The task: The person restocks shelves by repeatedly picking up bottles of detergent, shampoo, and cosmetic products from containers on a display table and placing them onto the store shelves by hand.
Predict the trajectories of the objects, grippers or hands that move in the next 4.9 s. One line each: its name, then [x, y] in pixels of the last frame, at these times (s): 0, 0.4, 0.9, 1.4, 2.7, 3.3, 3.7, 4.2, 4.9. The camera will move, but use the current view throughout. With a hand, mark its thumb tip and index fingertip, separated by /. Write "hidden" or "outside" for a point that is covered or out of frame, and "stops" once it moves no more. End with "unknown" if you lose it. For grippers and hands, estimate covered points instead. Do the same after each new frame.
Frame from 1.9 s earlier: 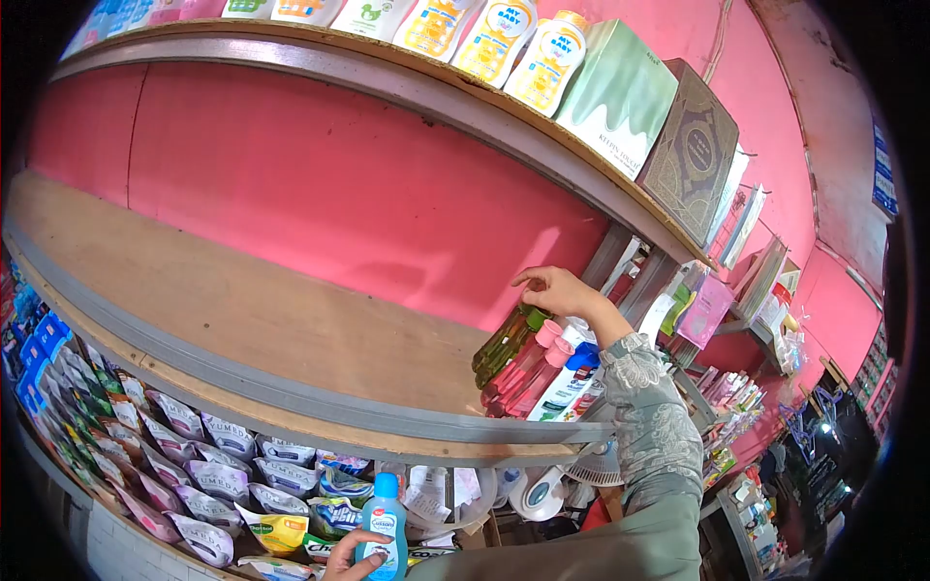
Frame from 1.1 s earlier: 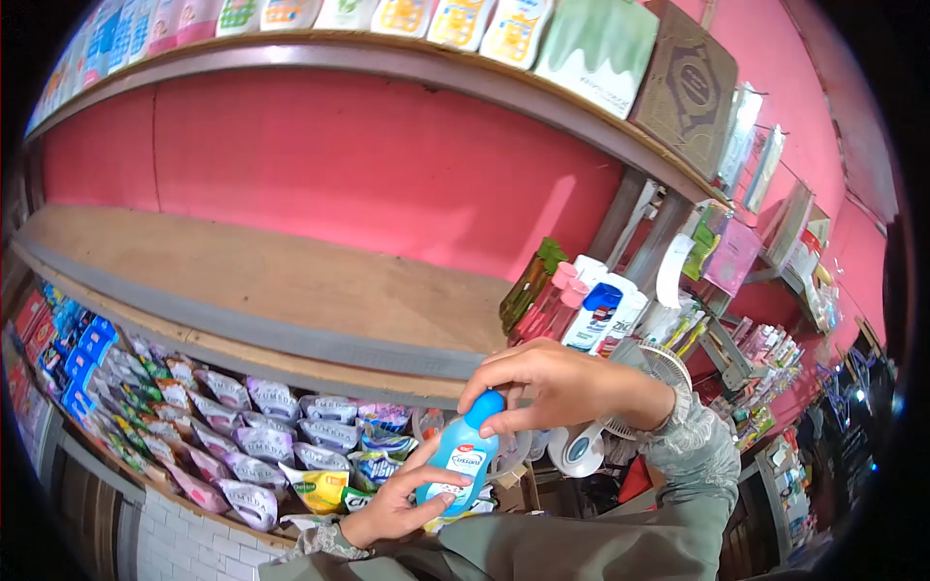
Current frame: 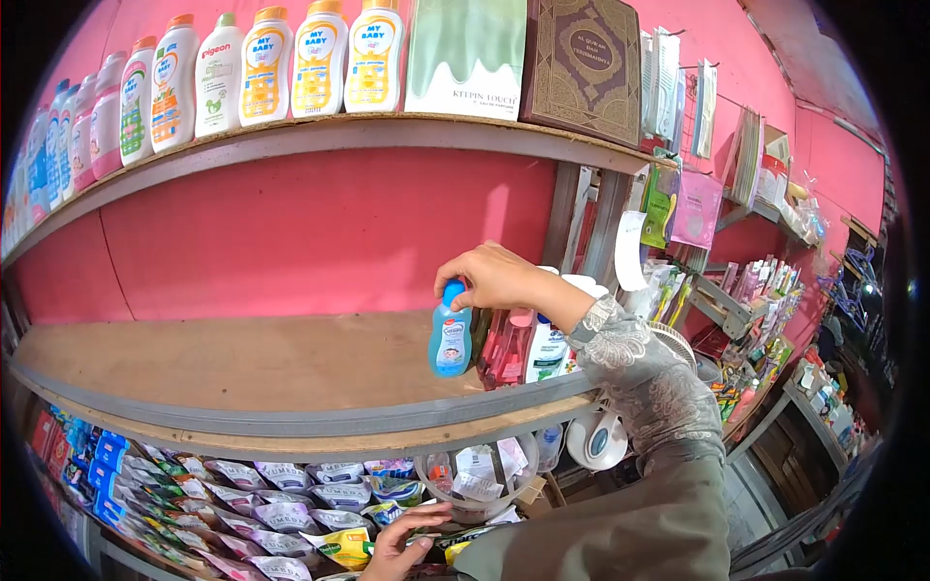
left hand: [431, 540]/[439, 520] [450, 544]/[459, 525] [538, 548]/[547, 532] outside unknown
right hand: [456, 309]/[444, 292] [459, 310]/[443, 282] [584, 411]/[577, 373] [488, 580]/[477, 579] unknown

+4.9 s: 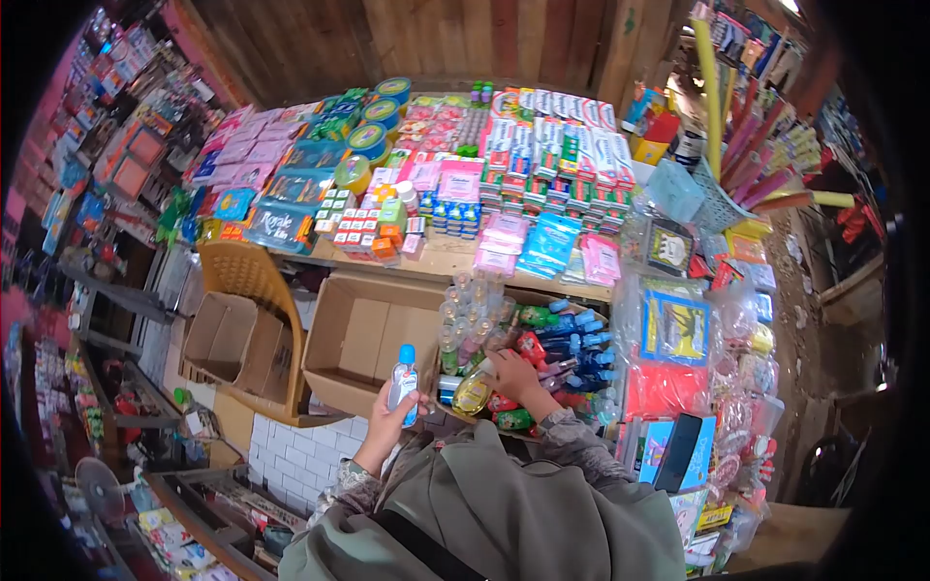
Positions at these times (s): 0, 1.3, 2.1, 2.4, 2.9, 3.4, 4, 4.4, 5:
yellow bottle with white cap: [475, 388] [205, 514] [138, 520] [120, 517] hidden hidden hidden hidden hidden
small clear bottle with blue cap: [404, 385] [216, 531] [177, 543] [150, 541] [176, 569] [163, 563] [149, 548] [141, 544] hidden
left hand: [413, 392]/[415, 377] [218, 541]/[206, 527] [168, 536]/[168, 542] [138, 531]/[141, 537] [163, 570]/[173, 574] [149, 562]/[159, 568] [137, 546]/[147, 553] [130, 542]/[138, 549] unknown
right hand: [481, 381]/[487, 350] [188, 508]/[176, 491] [120, 510]/[118, 511] [104, 505]/[102, 508] unknown

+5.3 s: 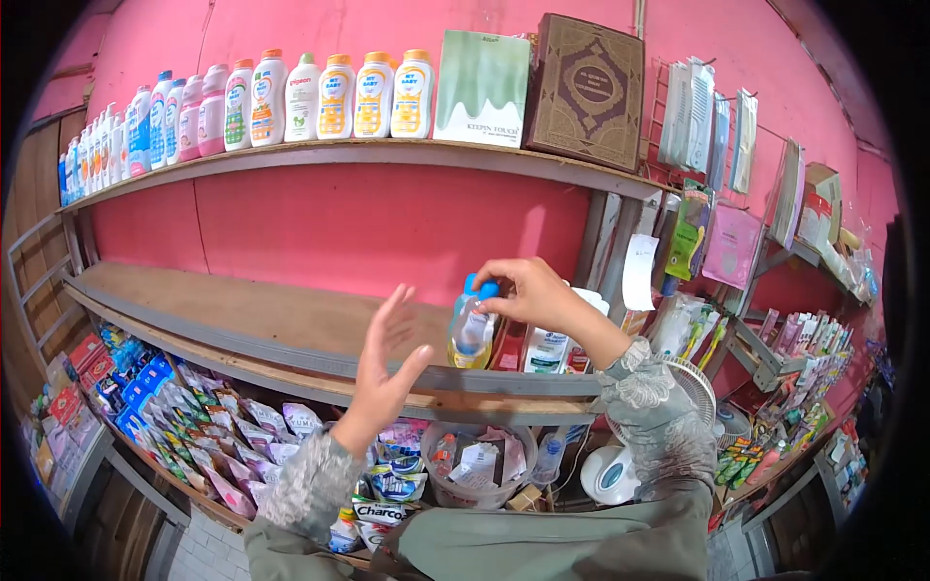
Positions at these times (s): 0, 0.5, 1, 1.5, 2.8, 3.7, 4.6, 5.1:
small clear bottle with blue cap: [475, 320] [473, 349] [473, 349] [477, 340] stops
left hand: [431, 351]/[403, 291] [375, 463]/[371, 438] [380, 472]/[379, 450] [360, 481]/[359, 465] unknown
right hand: [483, 306]/[479, 286] [469, 348]/[468, 328] [472, 345]/[466, 325] [523, 335]/[521, 309] unknown

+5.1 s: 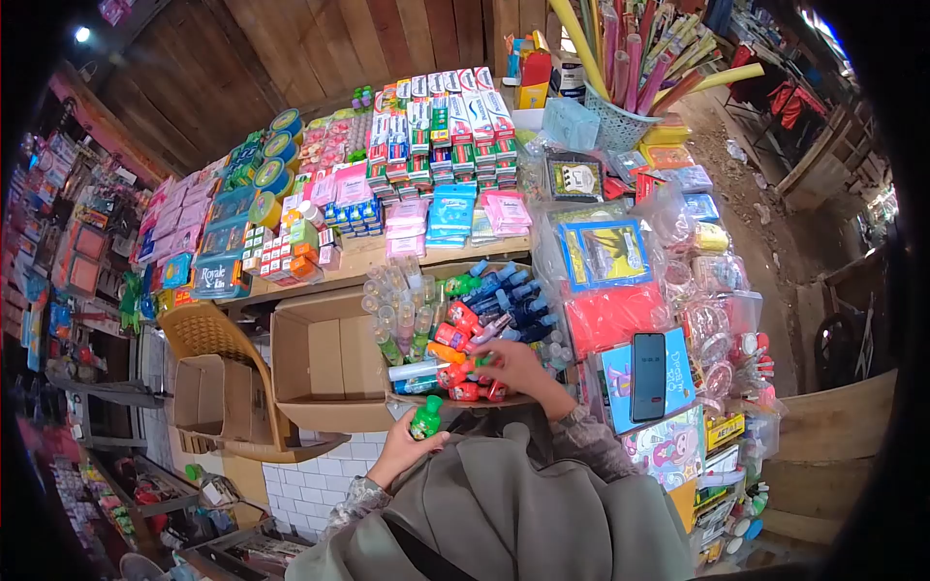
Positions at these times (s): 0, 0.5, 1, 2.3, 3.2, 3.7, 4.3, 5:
small green bottle: [426, 420] [415, 425] [386, 440] outside outside outside outside hidden
small red bottle: [453, 375] [453, 375] [413, 416] outside hidden hidden hidden hidden
left hand: [447, 434]/[436, 416] [426, 430]/[423, 421] [377, 448]/[381, 430] outside outside outside outside unknown
right hand: [476, 375]/[474, 358] [467, 375]/[464, 362] [416, 397]/[409, 385] outside unknown

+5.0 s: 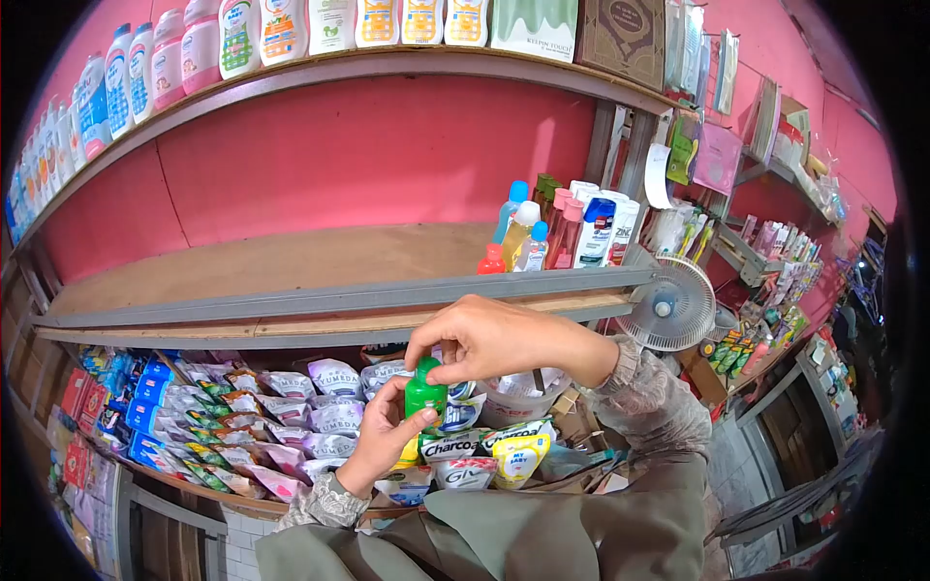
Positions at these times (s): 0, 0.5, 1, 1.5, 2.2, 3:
small green bottle: [426, 392] [443, 254] [460, 262] [462, 261] [423, 258] hidden
left hand: [433, 412]/[425, 391] [381, 438]/[382, 411] [357, 443]/[360, 423] [370, 436]/[376, 419] [334, 455]/[346, 442] unknown
right hand: [433, 380]/[417, 363] [449, 243]/[439, 232] [464, 259]/[455, 250] [466, 260]/[452, 243] [419, 381]/[416, 366] unknown

